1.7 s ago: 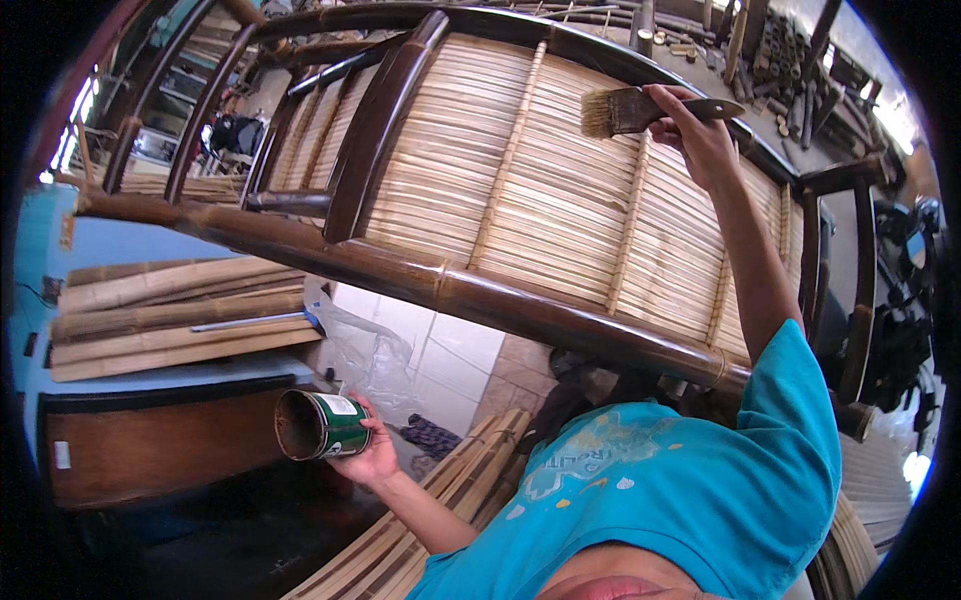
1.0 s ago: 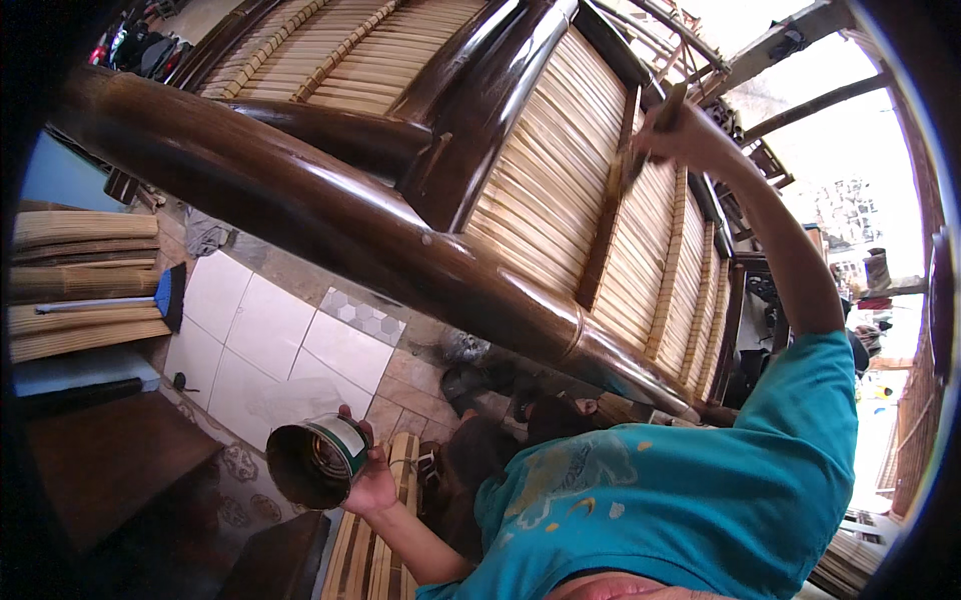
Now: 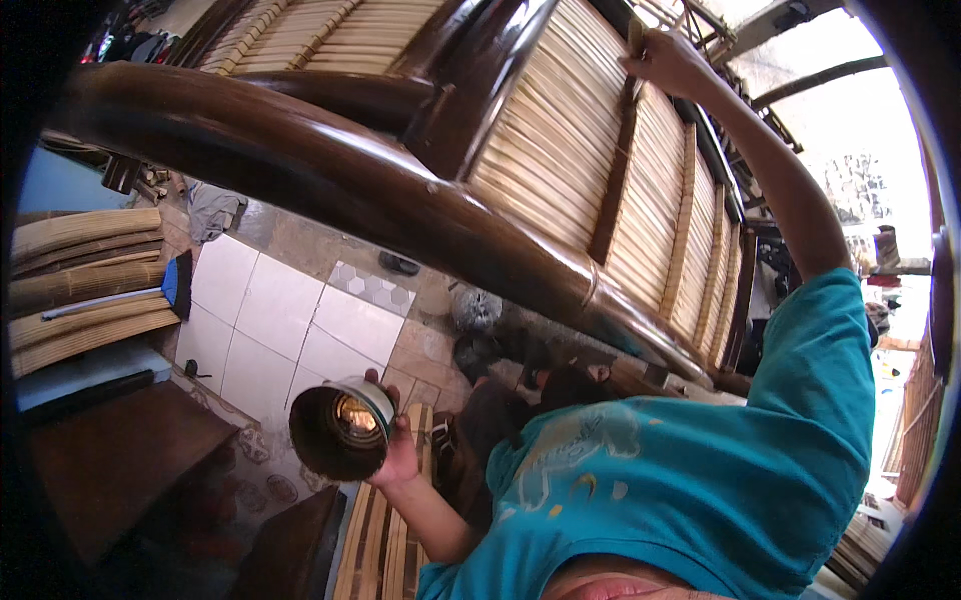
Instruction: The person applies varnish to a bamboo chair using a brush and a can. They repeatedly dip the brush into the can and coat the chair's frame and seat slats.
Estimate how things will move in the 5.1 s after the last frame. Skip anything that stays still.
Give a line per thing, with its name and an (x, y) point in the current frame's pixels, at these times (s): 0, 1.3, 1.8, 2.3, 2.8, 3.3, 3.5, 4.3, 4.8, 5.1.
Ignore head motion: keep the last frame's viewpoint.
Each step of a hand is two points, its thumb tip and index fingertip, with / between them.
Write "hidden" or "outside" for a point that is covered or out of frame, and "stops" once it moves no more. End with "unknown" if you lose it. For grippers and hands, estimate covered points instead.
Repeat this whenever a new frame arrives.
wooden-handled paintbrush: (637, 52) (708, 415) (802, 361) (726, 241) (708, 268) (710, 260) (700, 323) (751, 231) (735, 241) (719, 316)
green varnish can: (342, 429) (634, 384) (695, 346) (756, 317) (740, 332) (737, 327) (748, 312) (740, 327) (728, 334) (723, 327)
left hand: (327, 443)/(334, 383) (607, 405)/(627, 358) (695, 352)/(699, 321) (756, 327)/(738, 298) (740, 339)/(724, 309) (737, 332)/(723, 310) (747, 319)/(732, 298) (741, 337)/(721, 306) (729, 342)/(714, 312) (724, 336)/(708, 309)
right hand: (620, 62)/(640, 58) (713, 416)/(711, 401) (802, 368)/(802, 352) (732, 237)/(725, 233) (715, 260)/(709, 254) (714, 258)/(707, 252) (704, 321)/(695, 316) (757, 233)/(757, 231) (734, 241)/(732, 239) (721, 315)/(718, 313)

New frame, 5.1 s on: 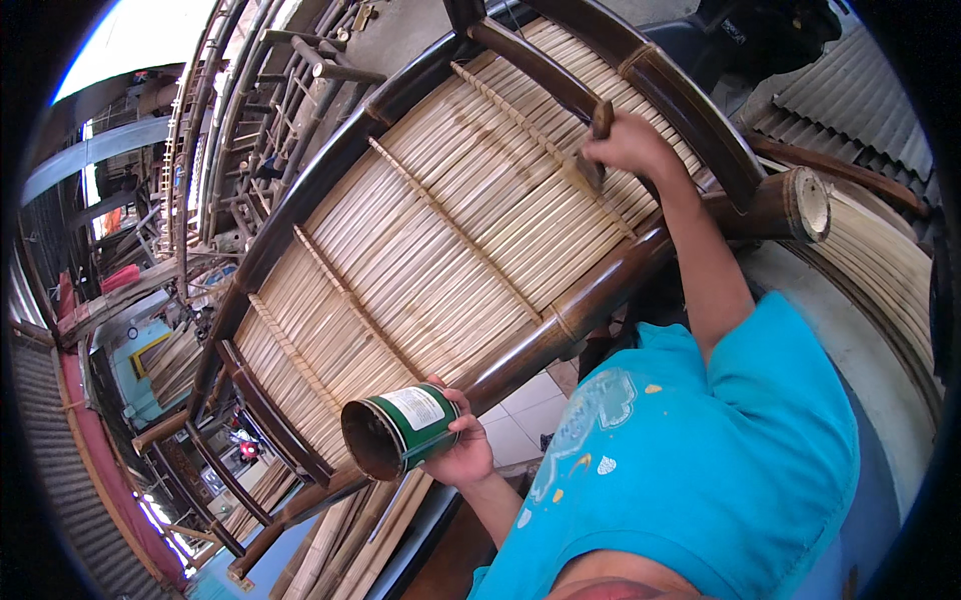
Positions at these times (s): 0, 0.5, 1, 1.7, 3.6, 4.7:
wooden-handled paintbrush: (595, 147) (625, 187) (304, 167) (246, 278) (268, 455) (246, 405)
green varnish can: (399, 430) (398, 429) (420, 482) (427, 478) (445, 517) (452, 528)
left hand: (406, 436)/(412, 390) (394, 442)/(399, 394) (421, 500)/(416, 453) (428, 498)/(417, 463) (454, 534)/(435, 508) (458, 536)/(442, 520)
right hand: (590, 150)/(596, 138) (616, 181)/(628, 166) (293, 174)/(293, 164) (251, 284)/(241, 280) (270, 460)/(267, 457) (246, 413)/(239, 400)

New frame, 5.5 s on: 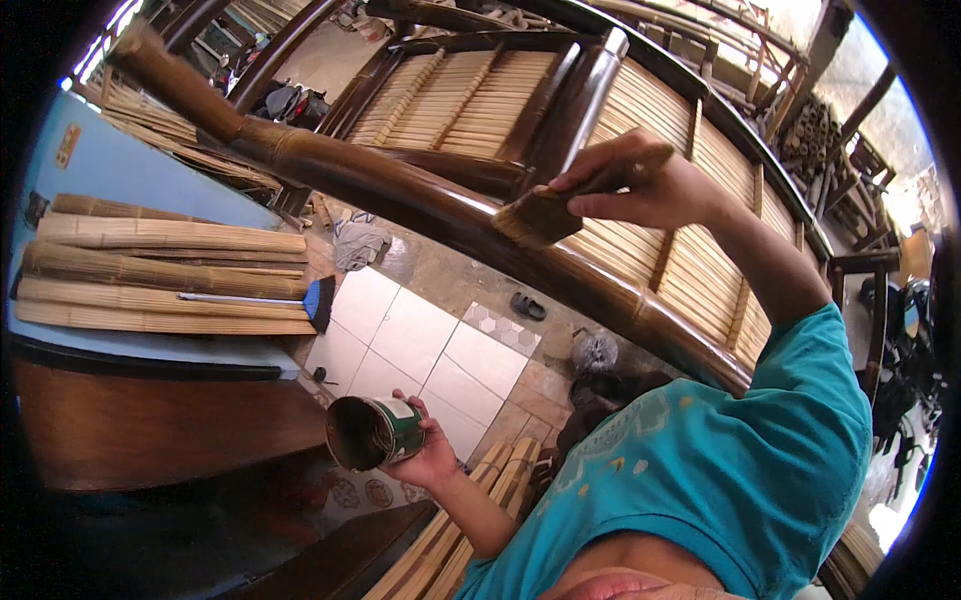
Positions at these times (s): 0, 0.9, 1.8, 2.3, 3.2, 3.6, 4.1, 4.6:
wooden-handled paintbrush: (578, 195) (724, 308) (811, 425) (844, 465) (862, 501) (891, 453) (886, 474) (882, 509)
green varnish can: (374, 432) (516, 494) (785, 381) (817, 376) (821, 366) (793, 364) (804, 366) (810, 380)
left hand: (371, 451)/(373, 405) (514, 511)/(522, 453) (781, 391)/(788, 355) (817, 390)/(816, 356) (821, 370)/(828, 352) (791, 362)/(804, 345) (800, 359)/(813, 347) (811, 354)/(817, 360)
right hand: (578, 208)/(559, 192) (727, 299)/(722, 302) (811, 417)/(811, 414) (843, 467)/(845, 461) (860, 497)/(868, 491) (896, 444)/(895, 447) (888, 470)/(887, 473) (886, 502)/(886, 499)

